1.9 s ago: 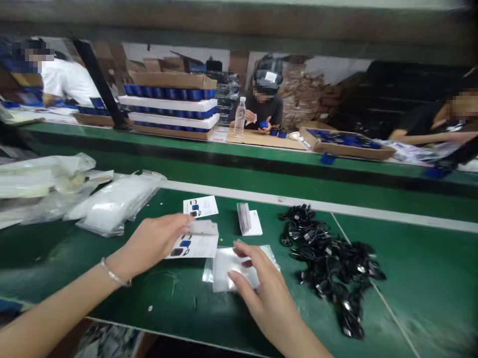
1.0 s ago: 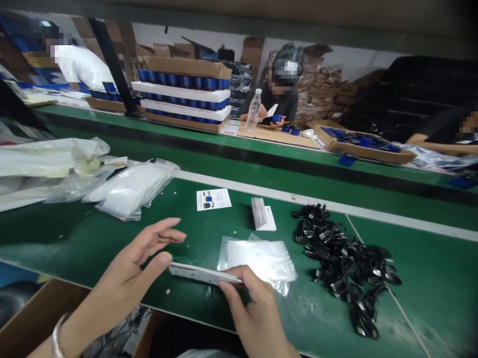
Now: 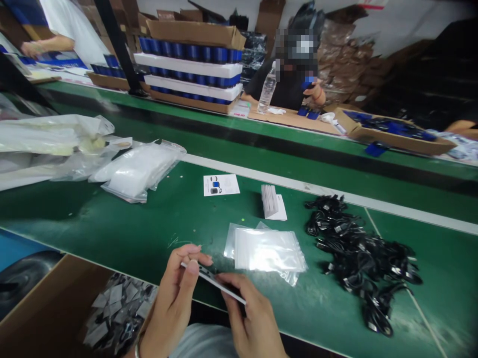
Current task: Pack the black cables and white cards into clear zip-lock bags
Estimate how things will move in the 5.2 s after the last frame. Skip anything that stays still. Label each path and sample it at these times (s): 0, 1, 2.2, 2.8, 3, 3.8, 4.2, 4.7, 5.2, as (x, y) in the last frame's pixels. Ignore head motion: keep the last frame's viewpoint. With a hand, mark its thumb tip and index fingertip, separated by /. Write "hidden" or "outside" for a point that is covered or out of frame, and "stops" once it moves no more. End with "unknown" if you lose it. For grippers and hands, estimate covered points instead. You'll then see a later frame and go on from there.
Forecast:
stack of white cards: (214, 281) (219, 300) (181, 278) (181, 270) (187, 263) (162, 258) (197, 288) (233, 297) (239, 293)
stack of white cards: hidden hidden hidden hidden hidden (211, 207) (207, 225) stops
left hand: (191, 260)/(199, 254) (225, 284)/(211, 263) (179, 245)/(181, 227) (168, 233)/(177, 224) (177, 230)/(183, 222) (150, 229)/(154, 219) (188, 245)/(204, 231) (206, 292)/(239, 261) (240, 285)/(245, 258)
right hand: (229, 293)/(217, 279) (238, 307)/(218, 283) (219, 195)/(217, 187) (191, 250)/(189, 237) (188, 311)/(193, 271) (226, 226)/(217, 219) (228, 273)/(202, 276) (253, 299)/(245, 308) (259, 298)/(253, 304)

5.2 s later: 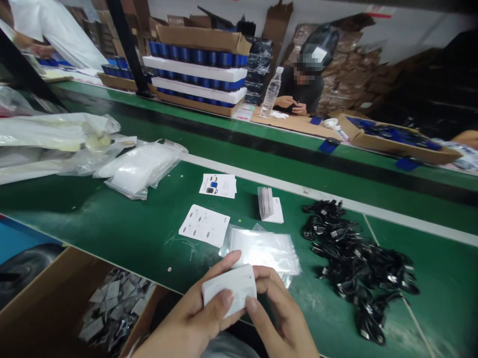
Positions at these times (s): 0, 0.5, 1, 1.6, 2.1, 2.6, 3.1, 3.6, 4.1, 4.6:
stack of white cards: (229, 290) (230, 294) (237, 295) (248, 346) (261, 350) (271, 292) (261, 276) (303, 240) (281, 208) (281, 208)
stack of white cards: (205, 225) (205, 225) (205, 225) (205, 225) (205, 225) (205, 225) (205, 225) (205, 225) (204, 225) (208, 236)
left hand: (230, 281)/(237, 257) (230, 281)/(232, 292) (247, 295)/(245, 276) (242, 353)/outside (238, 353)/(227, 349) (261, 306)/(259, 293) (252, 261)/(254, 243) (239, 266)/(239, 220) (201, 227)/(204, 206) (197, 232)/(195, 227)
right hand: (248, 296)/(243, 301) (253, 289)/(251, 290) (256, 284)/(256, 315) (260, 345)/outside (269, 329)/(258, 342) (276, 292)/(280, 322) (284, 303)/(287, 271) (299, 239)/(291, 243) (277, 197)/(277, 188) (220, 237)/(215, 228)

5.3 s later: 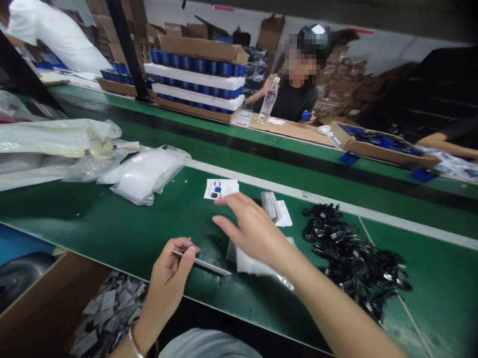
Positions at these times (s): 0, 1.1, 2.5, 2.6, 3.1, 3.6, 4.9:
stack of white cards: (202, 263) (201, 265) (212, 275) (216, 272) (219, 284) (221, 286) (242, 295)
white card with product pictures: (222, 188) (220, 200) hidden hidden hidden hidden hidden
left hand: (192, 246)/(193, 247) (189, 250)/(192, 250) (189, 264)/(184, 248) (193, 260)/(190, 246) (203, 263)/(207, 260) (200, 269)/(211, 273) (230, 264)/(235, 262)
right hand: (219, 217)/(216, 203) (218, 195)/(219, 190) (227, 291)/(224, 267) (229, 291)/(230, 263) (235, 294)/(248, 259) (234, 295)/(232, 274) (278, 317)/(277, 280)

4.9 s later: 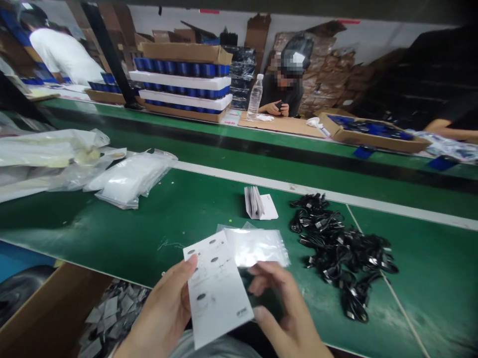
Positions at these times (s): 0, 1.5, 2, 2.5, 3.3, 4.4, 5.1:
stack of white cards: (217, 287) (236, 287) (248, 301) (252, 315) (249, 301) (290, 211) (265, 208)
left hand: (204, 258)/(213, 256) (232, 280)/(236, 298) (251, 325)/(247, 341) (254, 324)/(263, 348) (242, 287)/(253, 299) (236, 221)/(236, 201) (254, 217)/(254, 196)
right hand: (251, 305)/(249, 270) (251, 294)/(244, 307) (266, 304)/(277, 350) (262, 330)/(255, 344) (256, 300)/(246, 313) (291, 210)/(289, 205) (273, 220)/(263, 213)

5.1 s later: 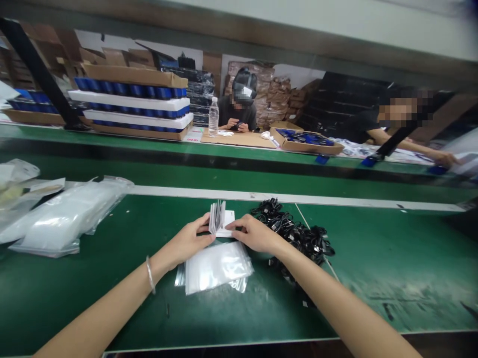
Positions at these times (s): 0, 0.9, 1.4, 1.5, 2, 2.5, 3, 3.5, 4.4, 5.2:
clear zip-lock bag: hidden (212, 267) (212, 268) (212, 268) (206, 277) (188, 342) (193, 308) (204, 310) (209, 296) (207, 261)
left hand: (215, 236)/(215, 214) (198, 237)/(199, 242) (203, 244)/(207, 239) (200, 244)/(206, 238) (203, 252)/(203, 253) (183, 280)/(179, 268) (186, 260)/(184, 256) (212, 334)/(213, 316) (205, 295)/(195, 324) (198, 274)/(196, 292)
right hand: (235, 234)/(226, 229) (235, 284)/(224, 271) (236, 288)/(228, 266) (235, 288)/(231, 264) (234, 288)/(230, 267) (221, 320)/(219, 294) (224, 298)/(213, 301) (212, 314)/(217, 321) (217, 300)/(212, 304) (224, 261)/(218, 267)

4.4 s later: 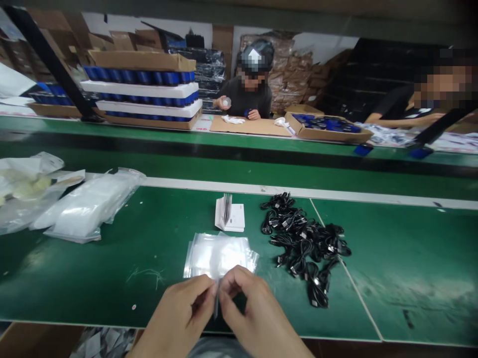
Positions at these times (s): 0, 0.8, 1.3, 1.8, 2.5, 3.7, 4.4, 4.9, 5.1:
clear zip-lock bag: (217, 288) (215, 255) (204, 250) (189, 233) (186, 222) (195, 258) (201, 257) (198, 249) (199, 250)
folded white card: hidden hidden (237, 213) (239, 226) (218, 261) (191, 255) (195, 253) (193, 245) (193, 245)
coiled black cable: hidden hidden hidden hidden hidden hidden (307, 251) (225, 264) (220, 265)
left hand: (213, 288)/(204, 314) (206, 267)/(204, 284) (200, 262)/(193, 278) (189, 240)/(189, 255) (180, 234)/(180, 250) (215, 269)/(215, 270) (221, 257)/(219, 269) (209, 260)/(215, 260) (212, 263)/(216, 261)
right hand: (224, 294)/(219, 297) (232, 256)/(226, 261) (230, 205)/(233, 216) (244, 228)/(253, 242) (212, 269)/(209, 282) (249, 262)/(244, 260) (301, 246)/(301, 249) (235, 269)/(220, 266) (229, 273)/(217, 264)

